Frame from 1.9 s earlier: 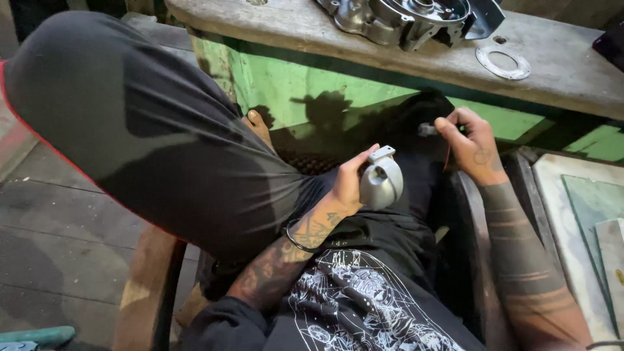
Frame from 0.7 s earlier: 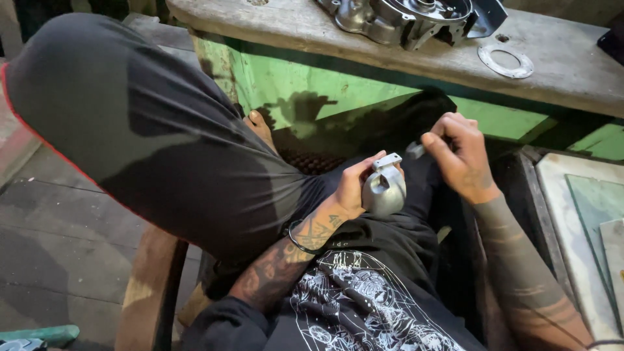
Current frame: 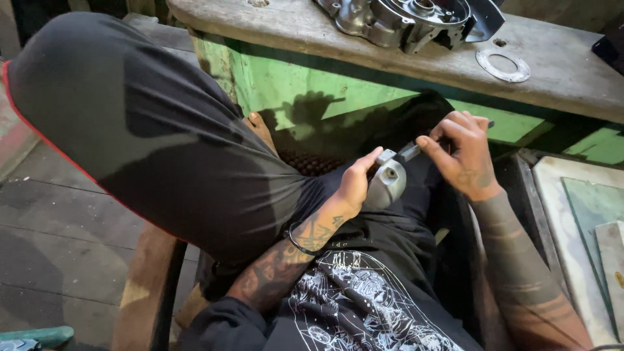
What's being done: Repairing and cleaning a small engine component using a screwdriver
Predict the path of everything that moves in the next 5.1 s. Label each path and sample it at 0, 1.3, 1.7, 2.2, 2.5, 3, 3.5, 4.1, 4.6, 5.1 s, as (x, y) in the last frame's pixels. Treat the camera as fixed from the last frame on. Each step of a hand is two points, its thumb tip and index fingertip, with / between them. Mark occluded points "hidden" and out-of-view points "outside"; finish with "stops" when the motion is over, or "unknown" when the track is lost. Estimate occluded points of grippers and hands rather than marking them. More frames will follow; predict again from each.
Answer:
small silver metal engine component: (386, 181) (380, 164) (378, 163) (354, 145) (351, 144) (358, 148) (367, 154) (373, 163) (375, 172) (379, 181)
dark gray cleaning brush: (437, 141) (439, 139) (441, 138) (382, 167) (385, 173) (408, 149) (434, 137) (422, 146) (431, 147) (431, 148)
left hand: (379, 151)/(384, 150) (370, 142)/(373, 151) (361, 140)/(372, 144) (342, 146)/(339, 133) (345, 150)/(344, 145) (342, 149)/(341, 140) (350, 135)/(356, 130) (361, 135)/(369, 139) (365, 142)/(368, 139) (376, 148)/(380, 146)
right hand: (416, 142)/(436, 145) (413, 137)/(434, 141) (416, 139)/(437, 141) (382, 162)/(396, 175) (381, 162)/(383, 185) (390, 152)/(401, 145) (413, 139)/(424, 135) (400, 153)/(417, 145) (409, 150)/(425, 140) (412, 153)/(423, 149)

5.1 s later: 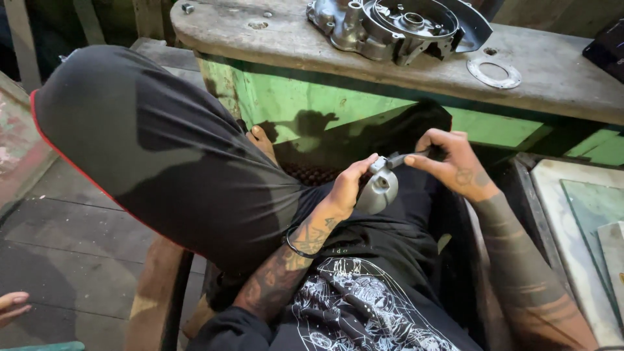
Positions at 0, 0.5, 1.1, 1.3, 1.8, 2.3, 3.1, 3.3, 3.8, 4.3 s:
small silver metal engine component: (378, 188) (378, 193) (374, 190) (366, 192) (387, 197) stops
left hand: (374, 157)/(378, 154) (379, 156)/(384, 158) (384, 154)/(389, 172) (367, 154)/(374, 180) (382, 185)/(384, 165) (385, 168)/(394, 185) (385, 169)/(392, 186) (385, 168)/(392, 185) (384, 167)/(393, 183) (380, 165)/(391, 179)
right hand: (406, 160)/(418, 156) (395, 175)/(409, 163) (402, 161)/(418, 151) (412, 148)/(424, 145) (413, 154)/(424, 155) (402, 167)/(419, 164) (407, 160)/(427, 157) (398, 166)/(420, 164) (403, 163)/(424, 162) (409, 153)/(427, 151)

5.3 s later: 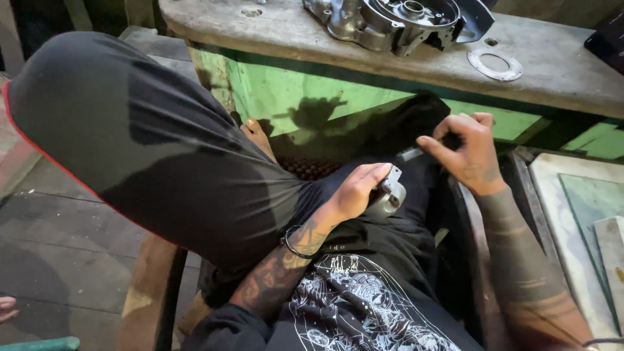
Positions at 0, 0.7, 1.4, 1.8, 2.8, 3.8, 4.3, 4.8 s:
small silver metal engine component: (389, 194) (355, 156) (392, 136) (379, 149) (372, 159) (351, 160) (353, 161) (364, 155)
dark gray cleaning brush: (441, 142) (387, 149) (416, 147) (411, 155) (407, 173) (377, 187) (384, 186) (385, 182)
left hand: (388, 167)/(399, 179) (337, 133)/(349, 135) (396, 171)/(378, 124) (377, 189)/(359, 123) (353, 157)/(357, 123) (335, 147)/(336, 130) (338, 151)/(339, 128) (354, 135)/(364, 115)
right hand: (416, 143)/(437, 140) (375, 166)/(380, 145) (417, 134)/(384, 146) (404, 153)/(371, 169) (380, 192)/(377, 181) (353, 196)/(356, 144) (353, 195)/(358, 144) (354, 193)/(367, 141)

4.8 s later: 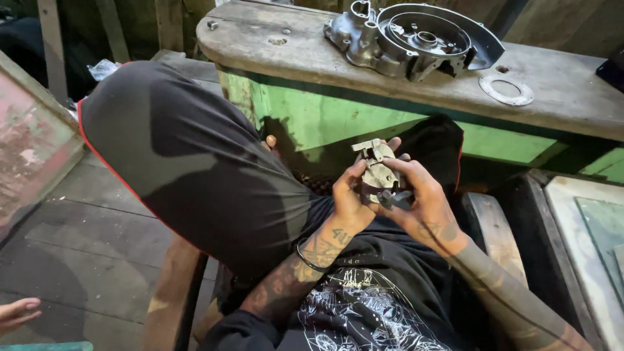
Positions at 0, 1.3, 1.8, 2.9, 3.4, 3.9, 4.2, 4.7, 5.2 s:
small silver metal engine component: (377, 172) (386, 188) (386, 188) (366, 178) (366, 179) (366, 179) (361, 180) (365, 179) (364, 176)
dark gray cleaning brush: (398, 197) (443, 180) (459, 160) (384, 198) (384, 199) (383, 201) (381, 205) (384, 203) (386, 200)
left hand: (368, 153)/(378, 135) (394, 203)/(389, 166) (392, 205)/(386, 169) (358, 168)/(366, 157) (357, 172)/(367, 159) (356, 171)/(366, 156) (350, 170)/(358, 155) (356, 171)/(366, 156) (351, 167)/(357, 152)
right hand: (368, 207)/(381, 159) (419, 175)/(438, 187) (439, 153)/(458, 170) (364, 211)/(375, 167) (358, 209)/(381, 172) (355, 200)/(384, 173) (354, 206)/(376, 166) (354, 207)/(380, 168) (365, 209)/(377, 159)

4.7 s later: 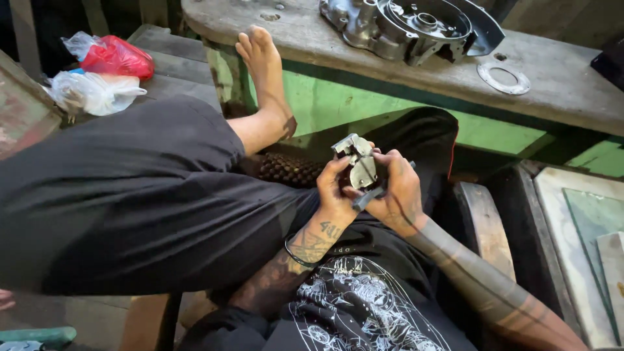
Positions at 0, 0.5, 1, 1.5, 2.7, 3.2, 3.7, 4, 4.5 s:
small silver metal engine component: (360, 166) (359, 163) (380, 174) (384, 178) (389, 186) (387, 183) (390, 184) (391, 187) (394, 194)
dark gray cleaning brush: (378, 191) (380, 188) (441, 155) (435, 168) (442, 157) (445, 163) (440, 168) (448, 170) (461, 149)
left hand: (351, 158)/(361, 143) (346, 153)/(352, 138) (385, 189)/(382, 153) (389, 195)/(389, 157) (394, 205)/(400, 169) (391, 201)/(396, 167) (393, 202)/(398, 166) (394, 206)/(401, 169) (395, 213)/(404, 175)
right hand: (348, 195)/(375, 155) (359, 197)/(373, 146) (416, 152)/(434, 157) (412, 162)/(432, 170) (423, 146)/(441, 163) (427, 148)/(445, 166) (418, 154)/(437, 172) (429, 154)/(448, 175) (446, 137)/(460, 154)

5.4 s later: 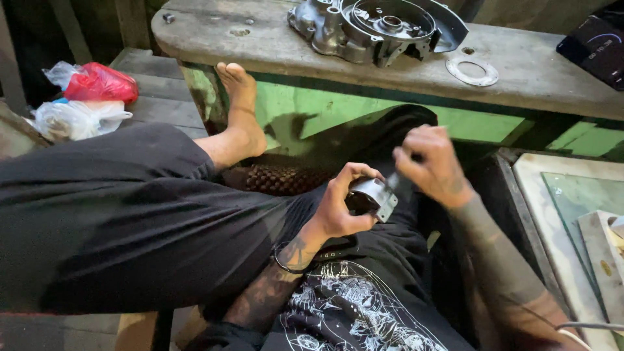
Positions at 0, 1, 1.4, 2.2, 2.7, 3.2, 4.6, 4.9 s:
small silver metal engine component: (373, 198) (362, 185) (347, 173) (348, 175) (332, 167) (349, 174) (361, 177) (364, 178)
dark gray cleaning brush: (411, 161) (417, 148) (381, 176) (380, 177) (393, 170) (385, 162) stops
left hand: (376, 217)/(374, 176) (353, 173)/(364, 165) (341, 167)/(335, 152) (341, 170)/(334, 154) (317, 153)/(330, 152) (340, 161)/(343, 149) (356, 169)/(355, 152) (359, 171)/(355, 151)
right hand: (393, 151)/(410, 165) (397, 132)/(417, 148) (379, 155)/(391, 173) (374, 157)/(387, 168) (386, 156)/(400, 165) (376, 165)/(382, 160) stops

